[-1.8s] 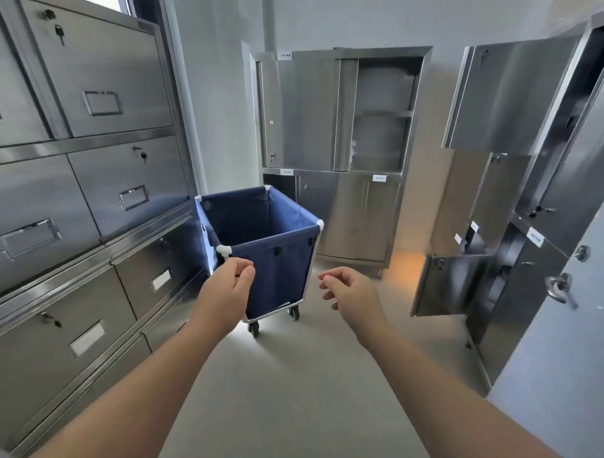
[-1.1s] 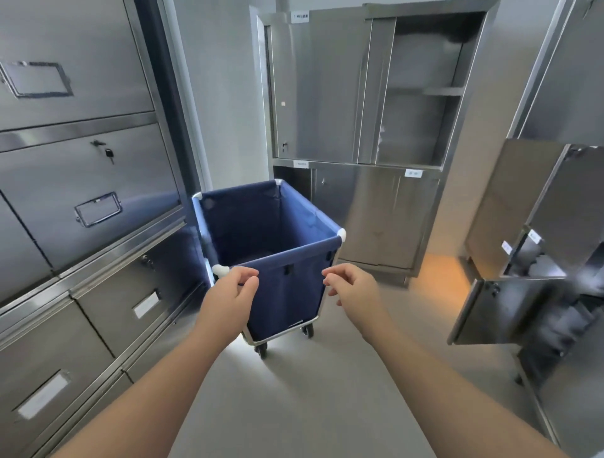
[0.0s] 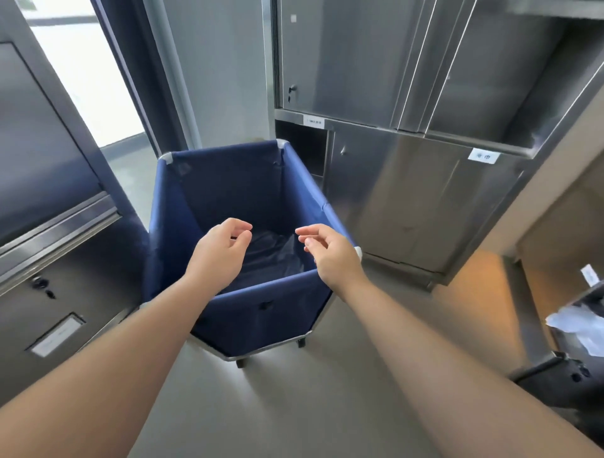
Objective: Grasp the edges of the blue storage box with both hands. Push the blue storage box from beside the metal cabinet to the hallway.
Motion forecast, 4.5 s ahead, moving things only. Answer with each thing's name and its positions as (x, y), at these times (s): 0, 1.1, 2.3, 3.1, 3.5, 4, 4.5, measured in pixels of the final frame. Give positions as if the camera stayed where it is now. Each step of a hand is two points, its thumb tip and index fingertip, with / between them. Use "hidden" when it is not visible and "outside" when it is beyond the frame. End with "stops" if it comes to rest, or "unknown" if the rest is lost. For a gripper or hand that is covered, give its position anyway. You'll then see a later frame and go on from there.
blue fabric storage cart: (250, 244) (241, 237) (246, 265) (255, 291) (252, 297) (254, 312) (263, 327)
left hand: (243, 231)/(251, 227) (281, 271)/(275, 267) (282, 338)/(276, 333) (322, 335)/(316, 325) (393, 295)/(376, 293) (389, 339)/(381, 331) (401, 417)/(396, 409)
right hand: (308, 240)/(295, 234) (310, 271)/(297, 257) (330, 323)/(308, 319) (346, 303)/(342, 302) (369, 271)/(362, 275) (380, 286)/(363, 287) (388, 309)/(388, 311)

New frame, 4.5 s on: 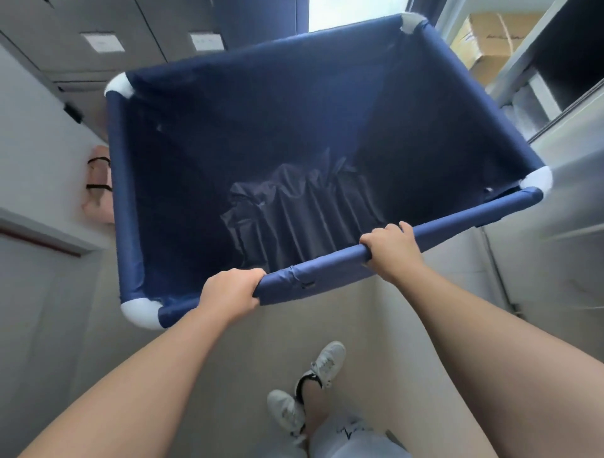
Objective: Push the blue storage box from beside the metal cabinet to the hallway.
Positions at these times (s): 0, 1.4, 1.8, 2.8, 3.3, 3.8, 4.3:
blue fabric storage cart: (307, 175) (209, 218) (202, 229) (197, 208) (225, 218) (258, 206) (290, 147)
left hand: (251, 292)/(258, 286) (234, 303)/(219, 306) (188, 324)/(192, 325) (317, 268)/(318, 294) (349, 263)/(321, 287) (380, 243)/(342, 272) (403, 173)/(362, 204)
right hand: (369, 252)/(368, 253) (276, 319)/(269, 287) (286, 268)/(275, 245) (320, 223)/(305, 221) (352, 219)/(331, 207) (375, 203)/(346, 194) (386, 144)/(355, 144)

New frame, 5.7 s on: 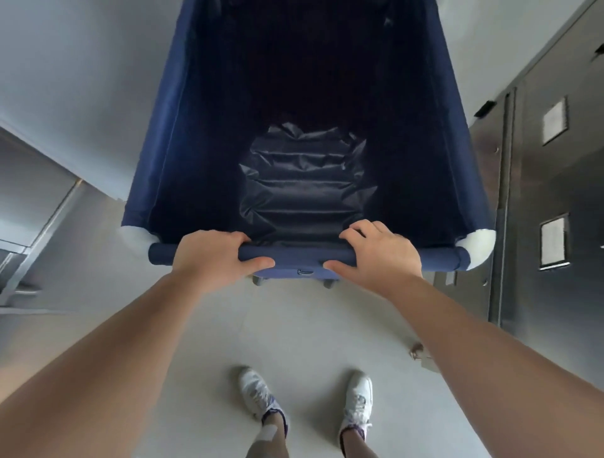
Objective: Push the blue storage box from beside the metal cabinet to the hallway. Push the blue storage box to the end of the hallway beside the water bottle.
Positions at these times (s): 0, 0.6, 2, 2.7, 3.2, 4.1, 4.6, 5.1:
blue fabric storage cart: (307, 132) (336, 103) (317, 10) outside outside outside outside outside
left hand: (270, 257)/(250, 243) (313, 239)/(286, 230) (287, 116)/(267, 117) (259, 47)/(245, 60) (252, 14)/(241, 26) outside outside outside
right hand: (328, 258)/(343, 237) (369, 233)/(380, 217) (333, 116)/(349, 113) (300, 55)/(318, 58) (291, 20)/(308, 28) outside outside outside

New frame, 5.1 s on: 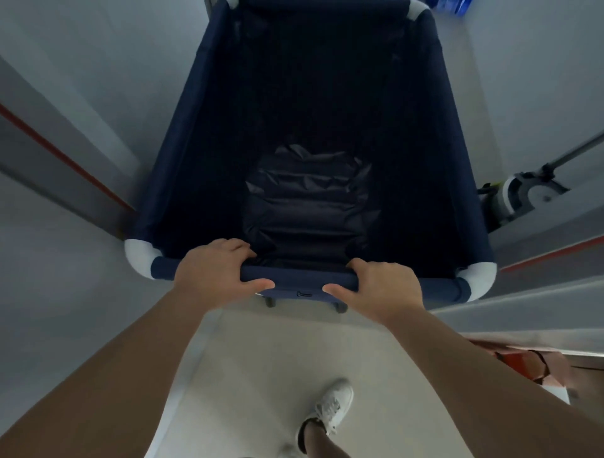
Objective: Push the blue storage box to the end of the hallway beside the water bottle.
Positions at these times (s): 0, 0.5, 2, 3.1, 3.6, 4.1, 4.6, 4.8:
blue fabric storage cart: (316, 151) (299, 99) (352, 43) outside outside outside outside outside
left hand: (272, 278)/(257, 251) (251, 213)/(239, 200) (285, 130)/(277, 124) (341, 65)/(333, 68) (381, 40)/(368, 46) (405, 13)/(389, 20) outside outside
right hand: (326, 285)/(353, 273) (298, 219)/(328, 222) (321, 140)/(348, 162) (373, 73)/(389, 105) (414, 46)/(426, 76) (434, 26)/(442, 47) (450, 1)/(456, 25) outside/(466, 18)

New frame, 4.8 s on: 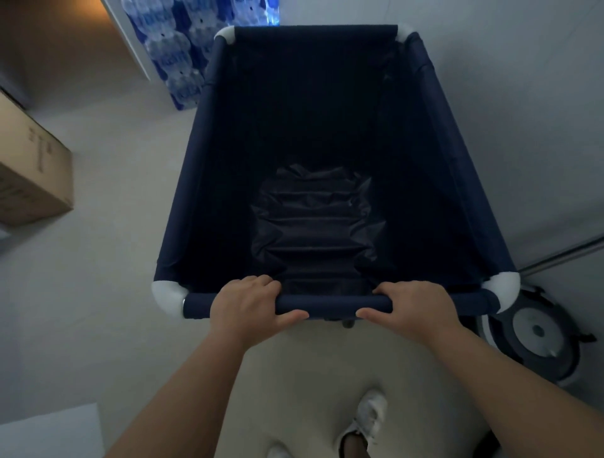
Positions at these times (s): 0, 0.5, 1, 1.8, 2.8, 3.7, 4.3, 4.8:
blue fabric storage cart: (326, 172) (348, 121) (356, 84) (360, 47) (365, 40) (353, 49) stops
left hand: (304, 308)/(273, 300) (342, 233)/(309, 239) (369, 181)/(338, 166) (395, 128)/(364, 147) (380, 106)/(361, 117) (371, 114)/(355, 120) (374, 113)/(356, 120) (381, 108)/(363, 114)
right hand: (360, 311)/(373, 298) (391, 226)/(399, 228) (407, 165)/(399, 156) (427, 110)/(412, 113) (422, 90)/(421, 91) (413, 110)/(412, 106) (415, 109)/(414, 105) (418, 106)/(415, 104)

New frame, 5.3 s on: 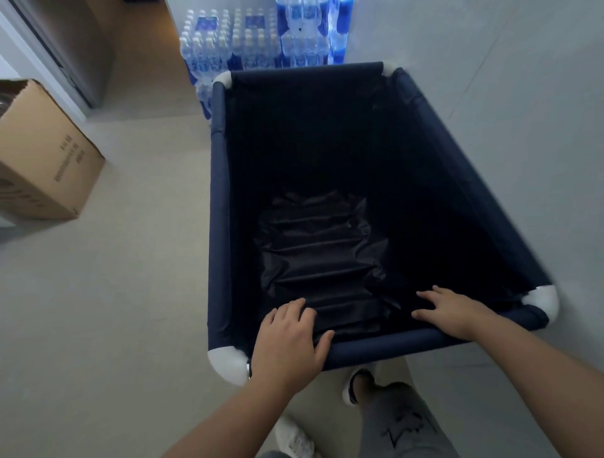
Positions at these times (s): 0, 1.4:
blue fabric storage cart: (340, 215) (367, 274)
left hand: (327, 330)/(312, 318) (264, 408)/(257, 397)
right hand: (409, 309)/(416, 288) (414, 347)/(422, 313)

